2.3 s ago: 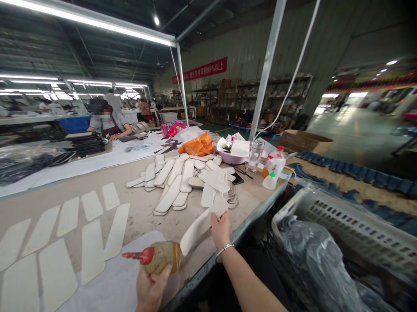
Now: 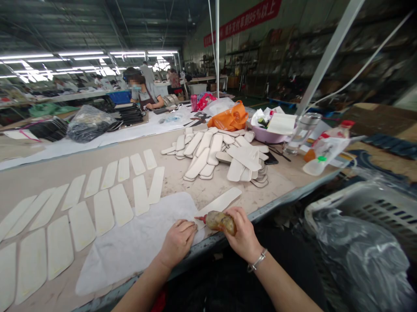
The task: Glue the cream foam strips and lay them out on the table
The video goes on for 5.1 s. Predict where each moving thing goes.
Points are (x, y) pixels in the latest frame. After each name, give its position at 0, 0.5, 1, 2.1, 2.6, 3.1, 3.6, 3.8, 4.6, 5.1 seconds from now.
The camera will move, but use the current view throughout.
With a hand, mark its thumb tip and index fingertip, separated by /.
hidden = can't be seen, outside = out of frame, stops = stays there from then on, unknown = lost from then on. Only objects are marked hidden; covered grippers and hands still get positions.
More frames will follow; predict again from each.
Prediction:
glue bottle with red nozzle: (218, 222) (220, 220) (219, 222) (253, 198) (258, 205) (236, 218) (224, 224) (228, 226) (257, 203) (237, 220)
right hand: (225, 225)/(224, 214) (229, 225)/(225, 214) (229, 228)/(224, 216) (257, 201)/(260, 192) (262, 208)/(265, 199) (241, 218)/(244, 210) (229, 226)/(228, 216) (233, 227)/(232, 217) (261, 205)/(265, 198) (245, 224)/(242, 212)

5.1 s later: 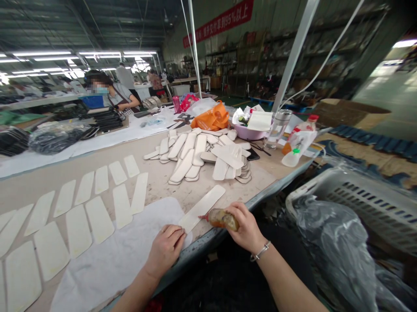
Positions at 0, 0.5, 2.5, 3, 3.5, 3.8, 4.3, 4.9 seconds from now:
glue bottle with red nozzle: (222, 219) (235, 206) hidden hidden (243, 198) (264, 193) (274, 194) (254, 194)
long cream foam strip: (201, 209) (201, 209) outside outside outside stops
long cream foam strip: (227, 156) (227, 156) (227, 156) (227, 156) (227, 156) (227, 156) (230, 155) (206, 196)
left hand: (184, 236)/(187, 233) (184, 235)/(187, 233) outside unknown
right hand: (230, 221)/(225, 210) (239, 206)/(241, 198) unknown

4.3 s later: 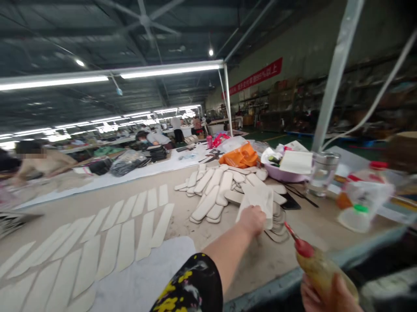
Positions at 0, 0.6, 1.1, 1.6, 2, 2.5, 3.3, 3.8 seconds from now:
glue bottle with red nozzle: (321, 272) (286, 263) (242, 272) (213, 282) (197, 287) (201, 287) (251, 270) (211, 285)
long cream foam strip: (256, 198) (223, 247) (202, 263) stops
left hand: (263, 220)/(261, 221) (196, 266)/(200, 269) (169, 289)/(172, 281) (173, 295)/(178, 293) stops
right hand: (330, 272)/(324, 268) (295, 265)/(292, 256) (249, 271)/(254, 253) (219, 283)/(223, 268) (208, 298)/(202, 280) (212, 299)/(205, 279) (258, 276)/(259, 264) (218, 287)/(221, 275)

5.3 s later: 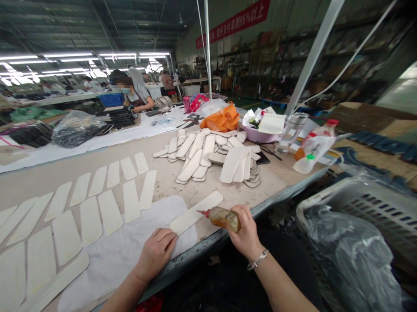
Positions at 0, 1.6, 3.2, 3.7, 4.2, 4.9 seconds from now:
glue bottle with red nozzle: (223, 218) (225, 220) hidden (228, 215) (250, 202) (274, 201)
long cream foam strip: (196, 213) (196, 213) outside outside outside (59, 304)
left hand: (175, 238)/(178, 237) (175, 238)/(178, 237) outside outside unknown

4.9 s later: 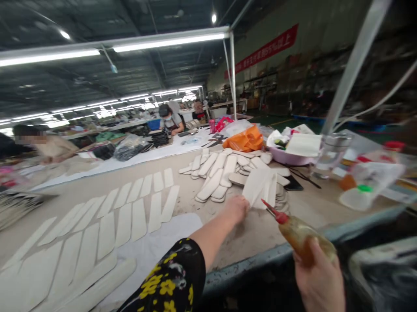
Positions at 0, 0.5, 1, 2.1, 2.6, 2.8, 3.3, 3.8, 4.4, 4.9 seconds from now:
glue bottle with red nozzle: (304, 239) (273, 241) (217, 253) (248, 233) (207, 256) (216, 250) (209, 259) (240, 254) (225, 255) (260, 239)
long cream foam strip: (255, 186) (227, 226) (212, 238) stops
left hand: (248, 207)/(246, 209) (200, 244)/(205, 241) (186, 263)/(191, 261) stops
right hand: (309, 238)/(314, 237) (278, 241)/(288, 232) (224, 256)/(224, 248) (254, 238)/(255, 229) (215, 259)/(212, 250) (225, 256)/(222, 244) (218, 265)/(212, 253) (249, 260)/(246, 248) (235, 264)/(230, 252) (265, 241)/(270, 235)

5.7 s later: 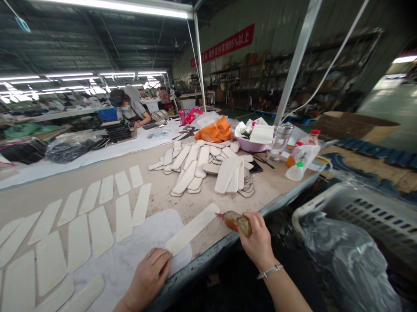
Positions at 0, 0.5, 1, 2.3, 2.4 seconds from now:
glue bottle with red nozzle: (236, 222) (224, 230) (220, 226) (256, 211) (255, 212)
long cream foam strip: (192, 229) (192, 229) (192, 229) (143, 238) (135, 239)
left hand: (169, 258)/(174, 256) (168, 259)/(173, 257) (168, 259)/(174, 257) (107, 273)/(114, 273) (97, 272)/(107, 271)
right hand: (240, 224)/(242, 216) (232, 234)/(228, 224) (225, 229)/(224, 220) (260, 211)/(258, 210) (261, 212)/(259, 210)

